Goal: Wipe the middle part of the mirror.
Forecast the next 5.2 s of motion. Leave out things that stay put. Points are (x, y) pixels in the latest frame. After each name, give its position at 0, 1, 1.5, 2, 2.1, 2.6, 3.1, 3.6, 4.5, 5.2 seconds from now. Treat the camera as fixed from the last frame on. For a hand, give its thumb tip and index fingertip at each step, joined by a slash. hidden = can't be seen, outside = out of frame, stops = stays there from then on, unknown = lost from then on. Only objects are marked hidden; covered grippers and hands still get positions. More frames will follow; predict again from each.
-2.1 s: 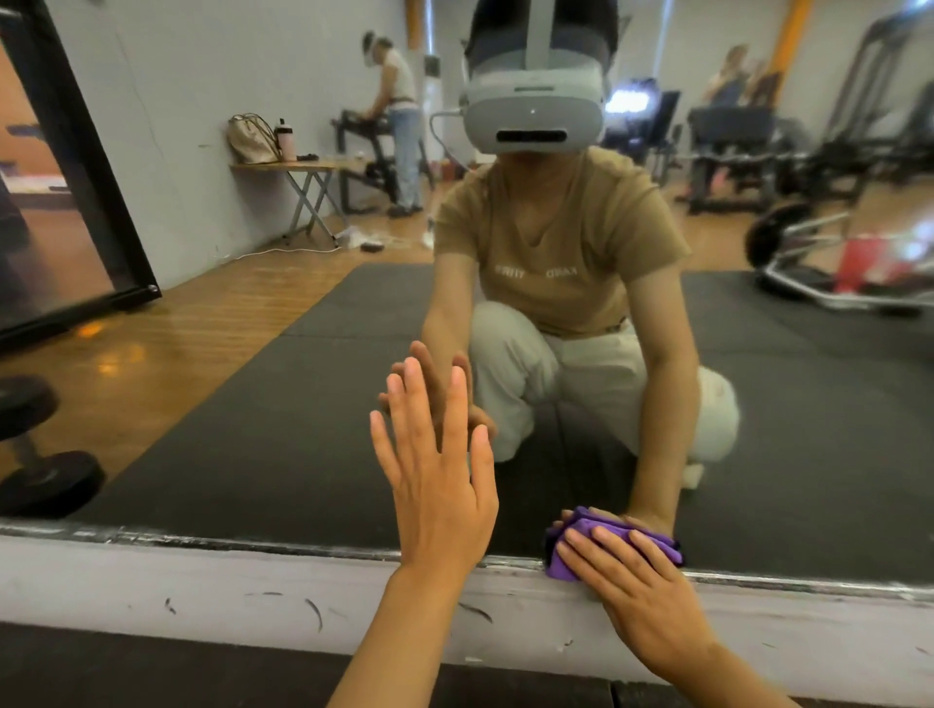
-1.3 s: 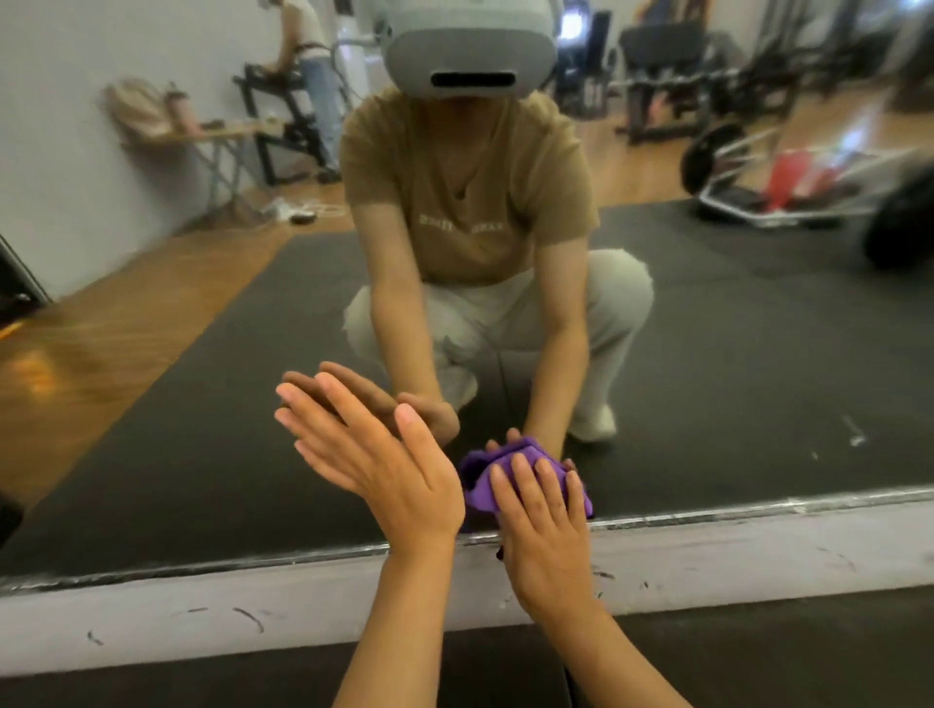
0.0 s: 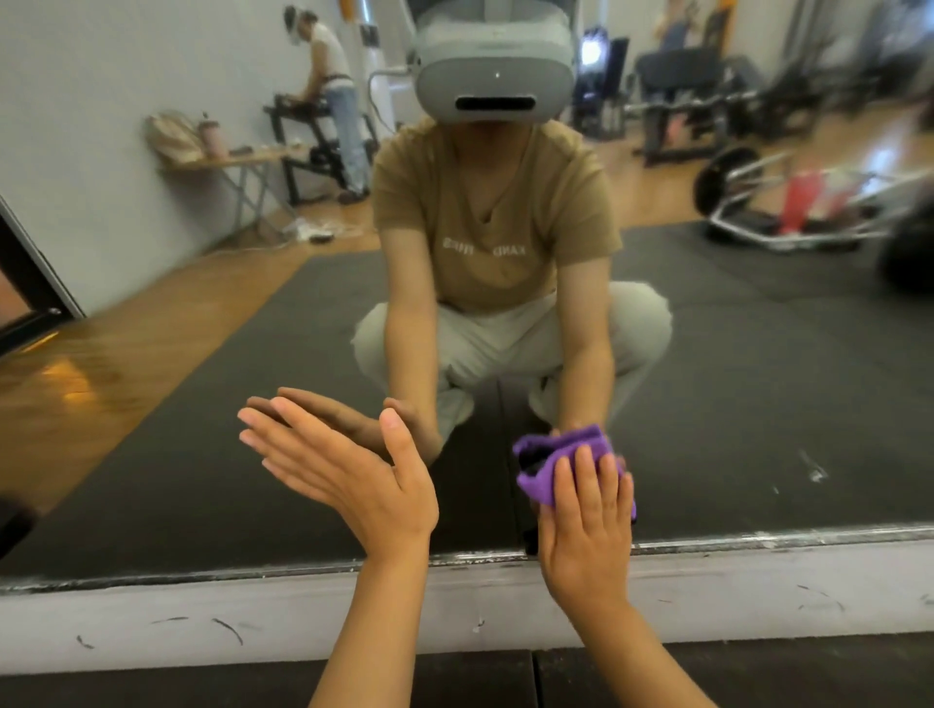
purple cleaning cloth: (574, 477) (629, 505) (666, 350) (657, 506) (656, 519) (674, 306) (608, 454) (685, 245) (605, 320) (687, 83)
left hand: (374, 403)/(276, 402) (371, 403)/(282, 401) (375, 406)/(288, 401) (377, 408)/(294, 399) (376, 408)/(292, 398) (380, 408)/(292, 399) (381, 406)/(291, 394) (392, 394)/(314, 358) (423, 348)/(353, 286) outside/(355, 94)
right hand: (548, 497)/(570, 450) (605, 520)/(638, 473) (628, 374)/(691, 309) (630, 520)/(676, 475) (630, 535)/(671, 489) (636, 334)/(696, 262) (581, 475)/(608, 422) (647, 269)/(712, 184) (611, 340)/(578, 285) (808, 226)/(691, 12)

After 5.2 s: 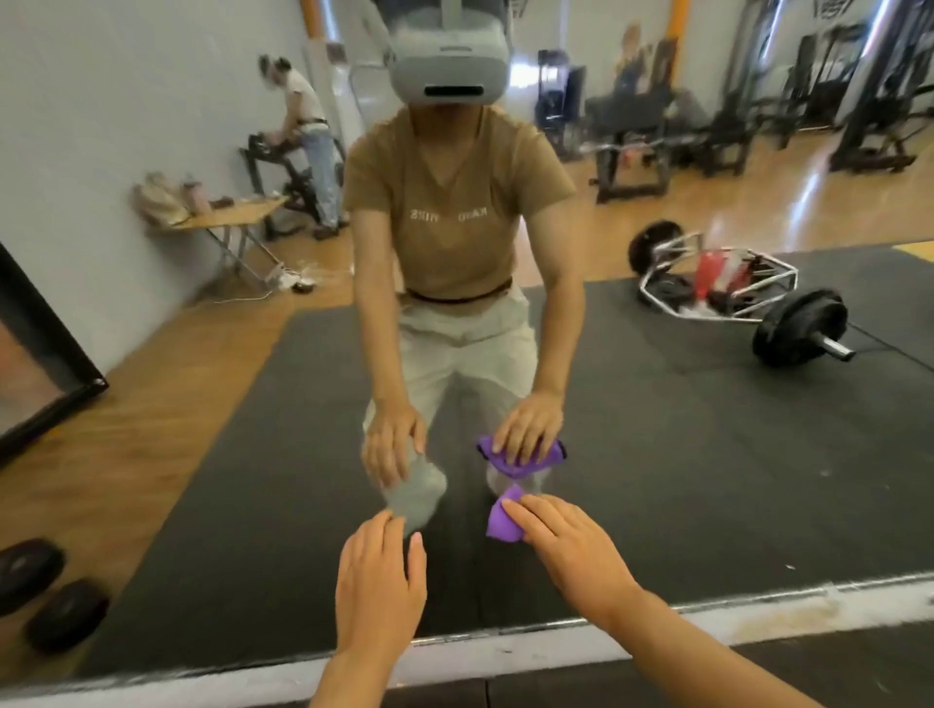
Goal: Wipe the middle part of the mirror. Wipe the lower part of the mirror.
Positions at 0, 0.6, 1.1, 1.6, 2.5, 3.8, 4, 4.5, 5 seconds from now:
purple cleaning cloth: (514, 518) (601, 278) outside hidden hidden hidden hidden hidden hidden
left hand: (413, 539)/(398, 530) (468, 259)/(439, 301) outside unknown
right hand: (547, 578)/(510, 508) (626, 342)/(594, 241) outside unknown

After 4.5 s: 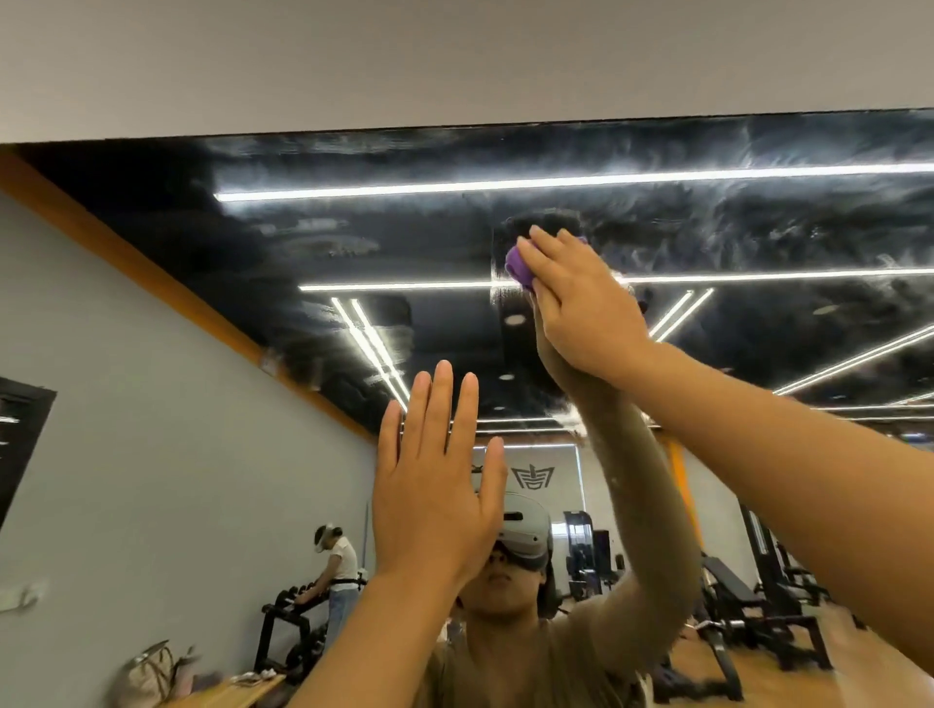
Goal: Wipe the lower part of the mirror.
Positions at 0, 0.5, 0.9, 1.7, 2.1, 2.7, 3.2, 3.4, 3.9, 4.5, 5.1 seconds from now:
purple cleaning cloth: (530, 266) (567, 236) (604, 381) (646, 356) (647, 233) (693, 307) (709, 275) (767, 368) (751, 223) (786, 250) (854, 386)
left hand: (496, 436)/(465, 376) (493, 437)/(465, 373) (500, 438)/(465, 373) (523, 428)/(463, 380) (522, 436)/(462, 384) (530, 446)/(513, 384) (599, 431)/(529, 372) (628, 425)/(533, 359) (652, 423)/(564, 366) (661, 426)/(596, 367) (650, 430)/(587, 378)
right hand: (538, 279)/(524, 238) (575, 243)/(568, 203) (610, 407)/(589, 354) (652, 372)/(640, 318) (648, 242)/(646, 202) (698, 323)/(686, 273) (711, 295)/(697, 248) (773, 401)/(743, 341) (750, 230)/(748, 189) (784, 265)/(777, 216) (853, 419)/(818, 358)

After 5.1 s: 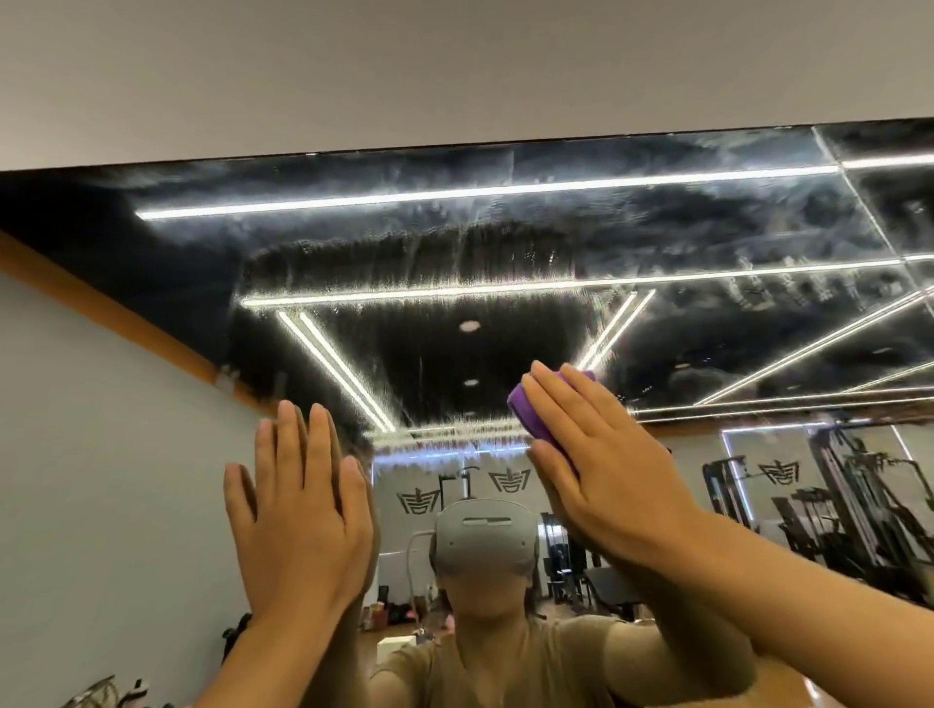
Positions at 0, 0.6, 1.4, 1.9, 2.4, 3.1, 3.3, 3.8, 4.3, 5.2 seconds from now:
purple cleaning cloth: (543, 407) (529, 346) (496, 376) (541, 335) (548, 354) (576, 536) (568, 479) (542, 421) (553, 582) (557, 570)
left hand: (346, 460)/(310, 409) (346, 460)/(310, 409) (347, 465)/(308, 411) (346, 465)/(309, 412) (345, 466)/(308, 410) (343, 468)/(308, 411) (345, 468)/(309, 411) (347, 475)/(309, 412) stops
right hand: (529, 440)/(525, 379) (529, 365)/(519, 312) (509, 391)/(471, 347) (546, 360)/(529, 306) (548, 380)/(544, 321) (550, 584)/(546, 491) (538, 516)/(541, 431) (514, 452)/(530, 377) (528, 624)/(533, 526) (529, 621)/(540, 517)

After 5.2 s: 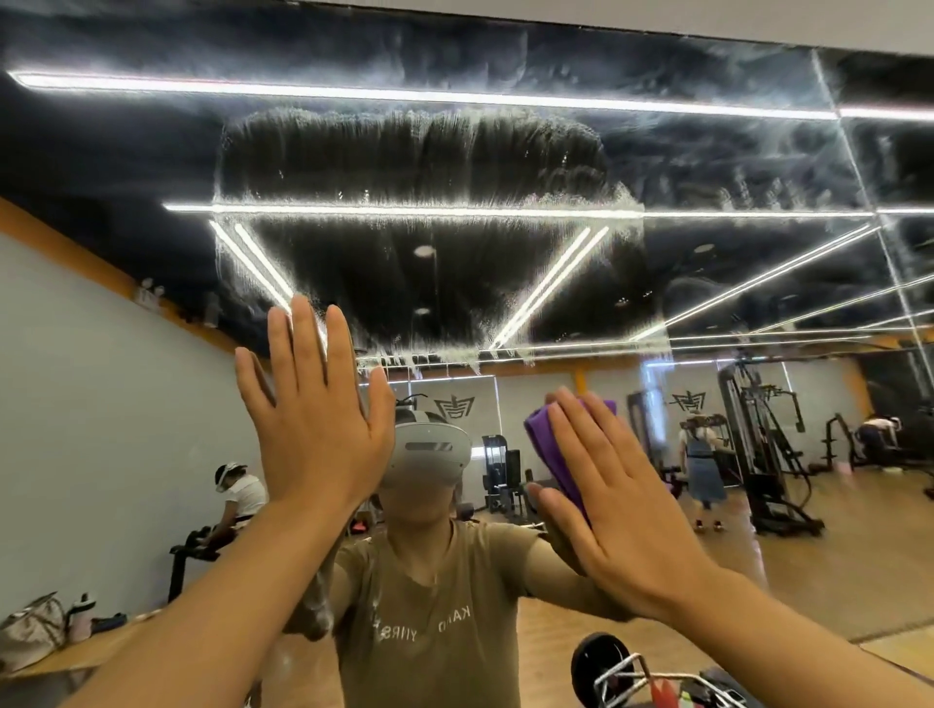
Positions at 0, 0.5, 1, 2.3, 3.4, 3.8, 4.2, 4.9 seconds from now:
purple cleaning cloth: (566, 447) (534, 159) (540, 450) (530, 348) (511, 282) (499, 519) (474, 393) (474, 588)
left hand: (371, 367)/(322, 305) (371, 370)/(322, 307) (373, 370)/(324, 309) (356, 413)/(332, 337) (343, 429)/(327, 351) (341, 436)/(326, 355) (342, 433)/(325, 354) (320, 455)/(292, 372)
right hand: (541, 488)/(551, 404) (504, 166)/(537, 123) (522, 503)/(525, 414) (495, 380)/(525, 304) (484, 300)/(514, 242) (462, 560)/(486, 467) (445, 422)/(467, 343) (436, 640)/(454, 538)

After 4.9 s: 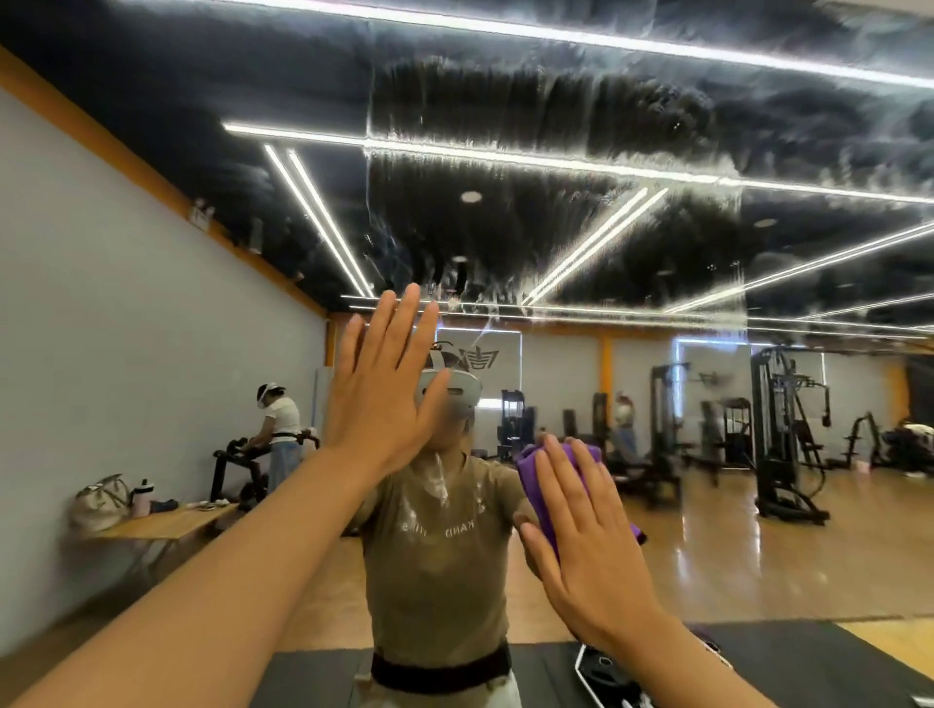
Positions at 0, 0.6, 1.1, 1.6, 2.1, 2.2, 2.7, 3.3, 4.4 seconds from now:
purple cleaning cloth: (556, 486) (522, 247) (514, 503) (488, 212) (457, 482) (453, 458) (431, 212) (421, 456) (395, 383)
left hand: (445, 368)/(426, 298) (425, 379)/(408, 311) (423, 379)/(407, 312) (396, 378)/(380, 310) (384, 379)/(363, 312) (382, 381)/(363, 313) (353, 381)/(351, 314) (334, 372)/(331, 308) (329, 377)/(332, 314)
right hand: (523, 519)/(542, 448) (496, 264)/(524, 210) (484, 532)/(496, 459) (464, 224)/(485, 172) (430, 524)/(433, 450) (427, 499)/(430, 427) (402, 232)/(427, 175) (398, 489)/(403, 424) (370, 416)/(382, 351)

